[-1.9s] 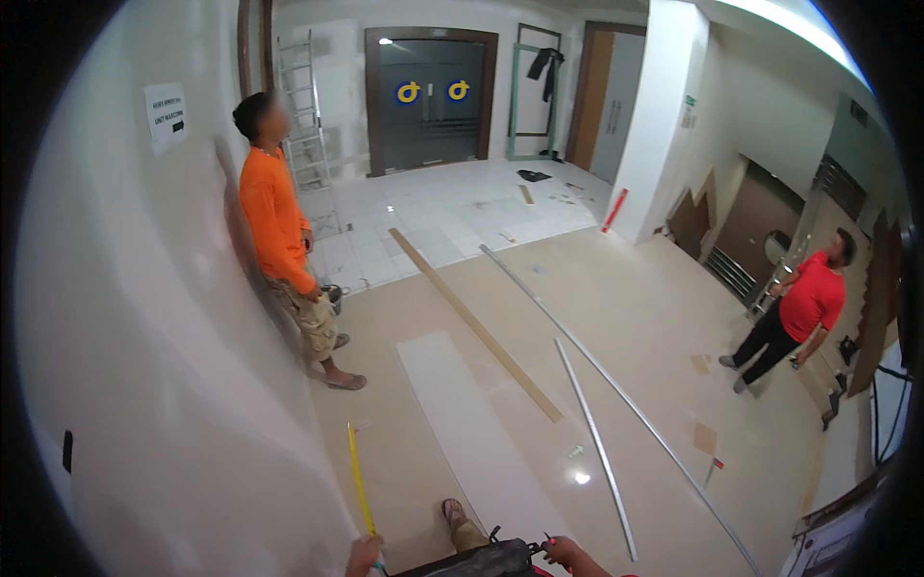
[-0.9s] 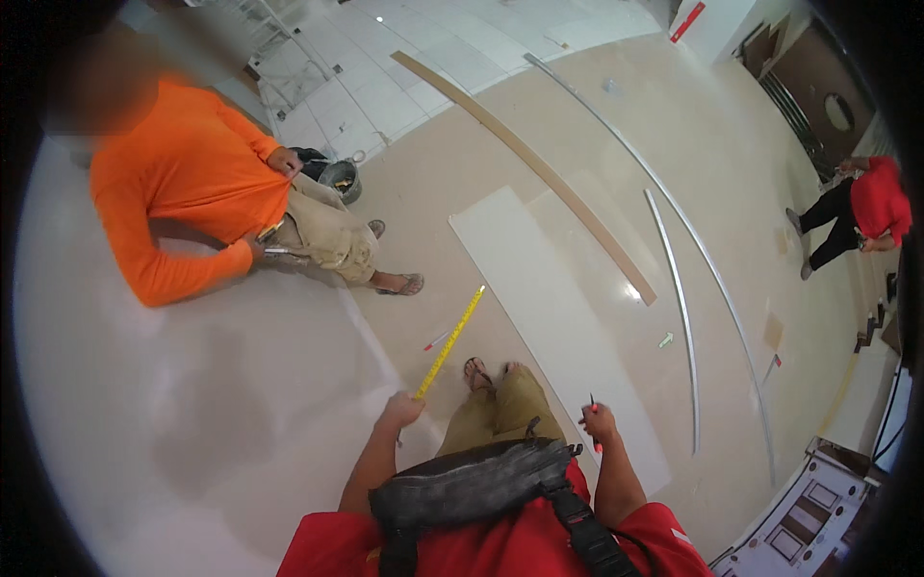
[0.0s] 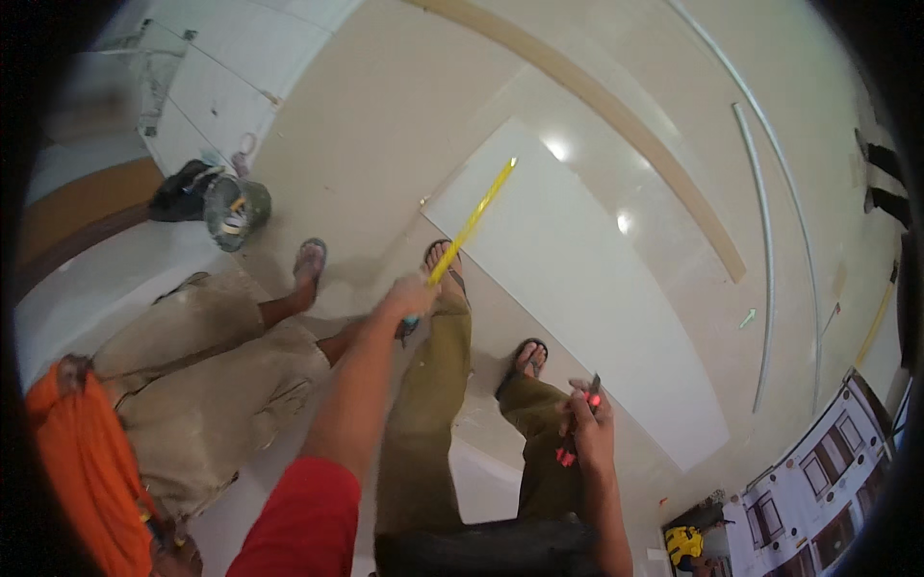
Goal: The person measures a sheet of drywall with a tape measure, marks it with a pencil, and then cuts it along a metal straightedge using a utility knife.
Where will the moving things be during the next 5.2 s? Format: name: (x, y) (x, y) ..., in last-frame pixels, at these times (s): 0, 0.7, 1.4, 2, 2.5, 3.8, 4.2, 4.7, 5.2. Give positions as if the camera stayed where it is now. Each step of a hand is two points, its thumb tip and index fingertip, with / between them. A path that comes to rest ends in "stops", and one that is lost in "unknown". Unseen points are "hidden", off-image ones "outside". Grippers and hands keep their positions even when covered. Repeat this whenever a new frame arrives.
teal tape measure with yellow blade: (417, 306) (431, 217) (429, 209) (447, 208) (443, 214) stops
red and black utility knife: (582, 418) (551, 265) (556, 266) (557, 244) (551, 190) (539, 174) stops
left hand: (438, 290)/(425, 297) (453, 207)/(441, 210) (448, 203)/(439, 205) (453, 214)/(449, 196) (448, 226)/(468, 196) (445, 219)/(460, 196) stops
right hand: (576, 392)/(569, 388) (547, 264)/(545, 251) (547, 269)/(548, 257) (544, 228)/(543, 221) (542, 162)/(541, 172) (521, 153)/(527, 167) stops

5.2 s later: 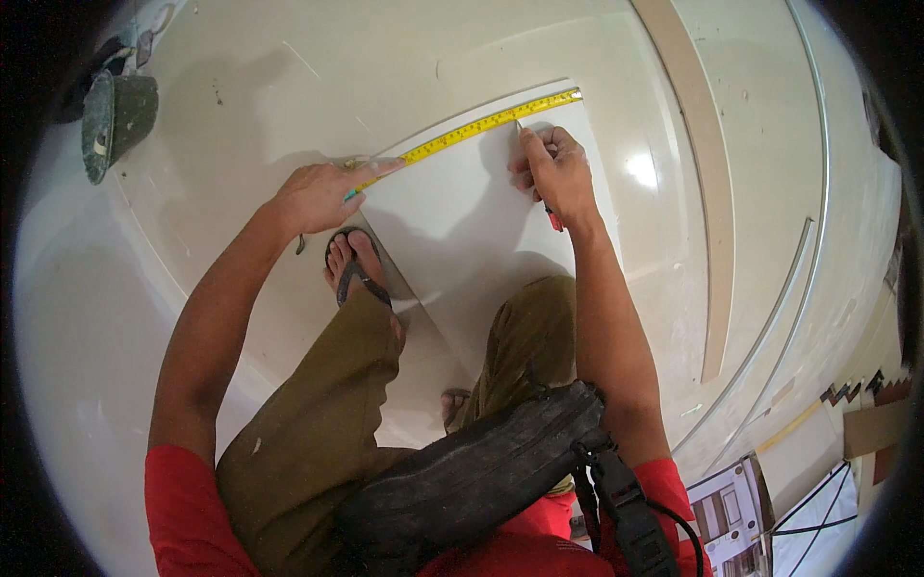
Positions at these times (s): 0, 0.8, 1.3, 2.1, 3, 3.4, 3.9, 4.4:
red and black utility knife: (541, 180) (540, 179) (541, 180) (545, 182) (543, 182) (546, 184) (548, 194) (565, 328)
left hand: (355, 199)/(394, 163) (355, 195)/(396, 161) (353, 196)/(395, 163) (351, 194)/(398, 164) (355, 195)/(400, 164) (351, 195)/(400, 165) (353, 196)/(399, 165) (362, 182)/(365, 123)
right hand: (525, 131)/(529, 151) (525, 133)/(528, 151) (525, 132)/(527, 152) (522, 128)/(525, 161) (521, 129)/(524, 163) (525, 133)/(527, 174) (545, 139)/(529, 176) (592, 290)/(559, 289)

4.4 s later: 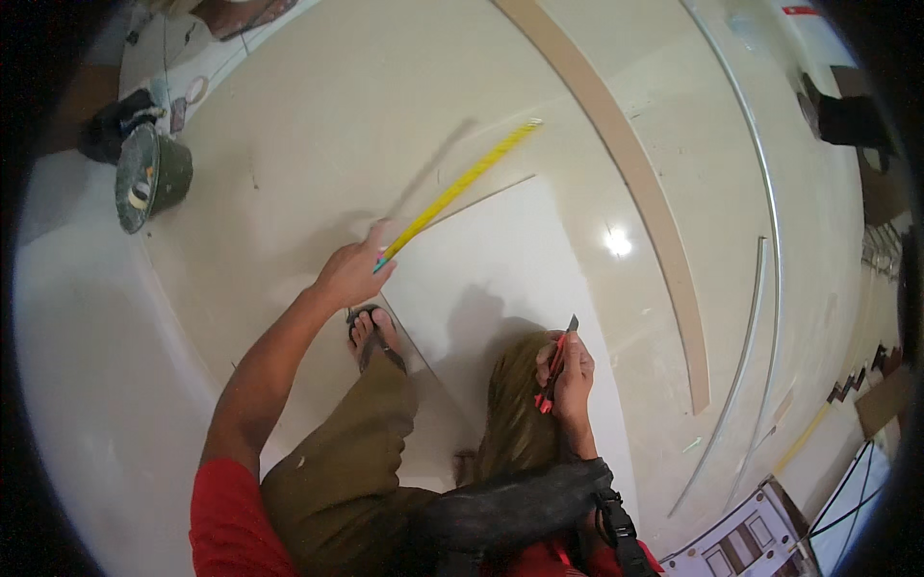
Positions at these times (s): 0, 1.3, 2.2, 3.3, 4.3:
teal tape measure with yellow blade: (377, 264) hidden hidden (306, 446) (306, 446)
red and black utility knife: (556, 368) (488, 553) outside (517, 534) (517, 534)
left hand: (386, 267)/(387, 218) (310, 374)/(302, 362) (402, 364)/(377, 311) (392, 507)/(374, 507) (692, 414)/(712, 378)
right hand: (573, 334)/(547, 339) (490, 530)/(470, 495) outside (523, 512)/(522, 513) (594, 521)/(593, 521)

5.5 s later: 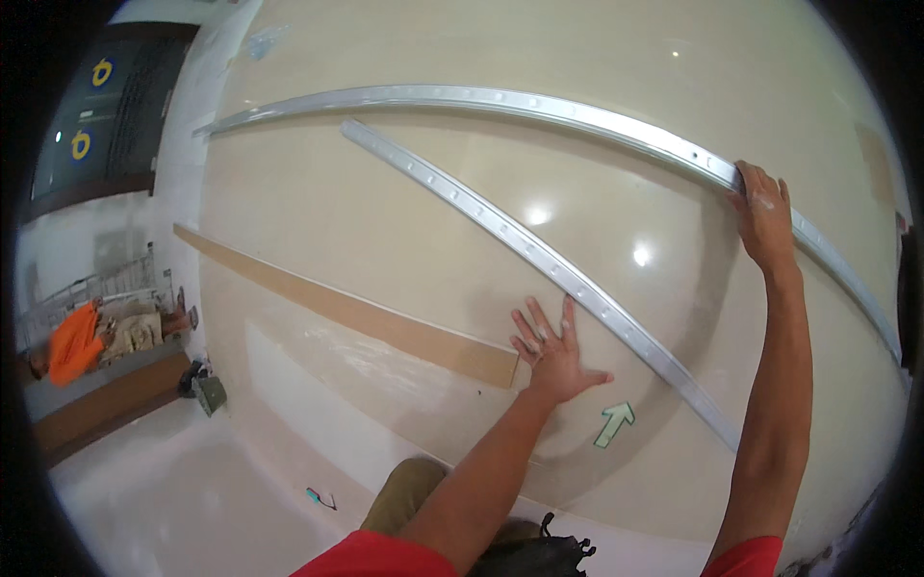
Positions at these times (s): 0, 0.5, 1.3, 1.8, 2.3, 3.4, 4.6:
long silver metal channel: (628, 128) (725, 381) (780, 457) (634, 289) (513, 229) (671, 346) (560, 280)
left hand: (611, 380)/(564, 298) (550, 323)/(542, 285) (320, 378)/(345, 380) (303, 412)/(295, 389) (382, 351)/(389, 348) (466, 196)/(406, 196) (457, 208)/(409, 196)
right hand: (742, 195)/(744, 165) (688, 364)/(711, 326) (674, 449)/(698, 415) (650, 296)/(648, 247) (676, 319)/(682, 278) (687, 380)/(713, 365) (693, 370)/(714, 353)

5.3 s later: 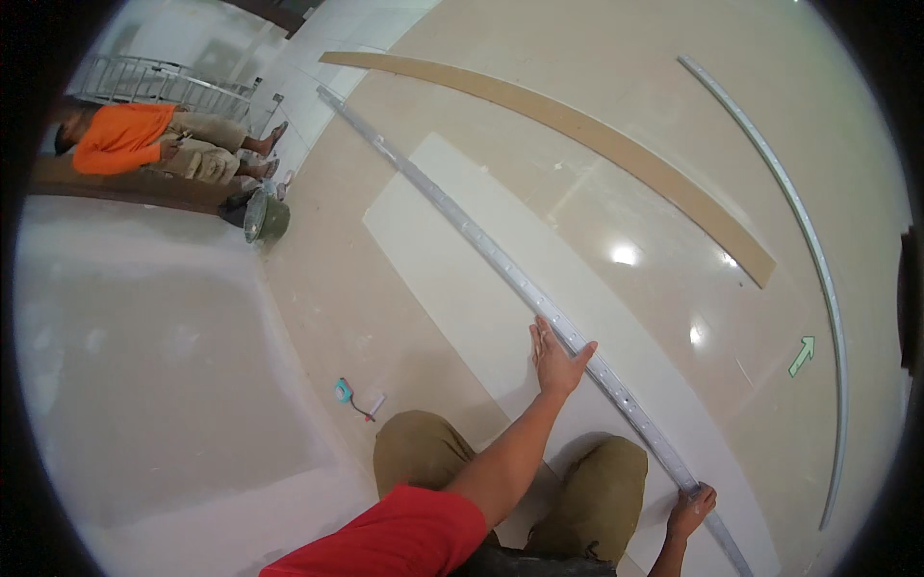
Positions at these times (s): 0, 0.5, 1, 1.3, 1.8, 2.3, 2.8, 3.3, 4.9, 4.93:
long silver metal channel: (582, 351) (566, 350) (563, 356) (569, 353) (570, 351) (566, 356) (571, 351) (572, 351) (603, 393) (600, 402)
left hand: (593, 345)/(538, 319) (553, 309)/(504, 301) unknown

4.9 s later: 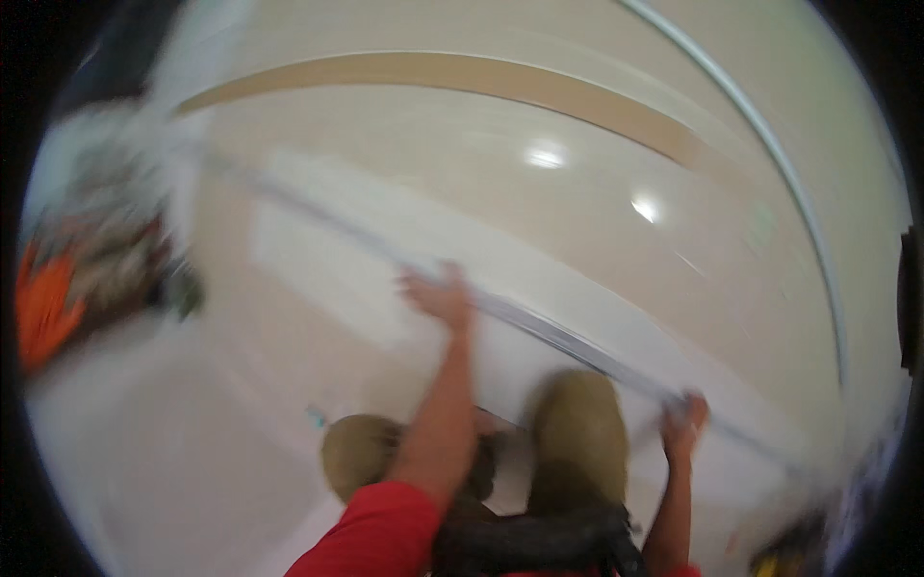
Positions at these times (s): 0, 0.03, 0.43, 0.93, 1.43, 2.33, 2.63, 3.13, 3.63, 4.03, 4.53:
long silver metal channel: (537, 326) (539, 335) (618, 367) (607, 363) (603, 363) (611, 368) stops
left hand: (446, 260)/(398, 270) (437, 267)/(390, 277) (412, 239)/(359, 254) unknown
right hand: (669, 410)/(688, 393) (662, 411)/(683, 394) (704, 392)/(680, 412) (696, 395)/(679, 410) (691, 395)/(675, 410) stops

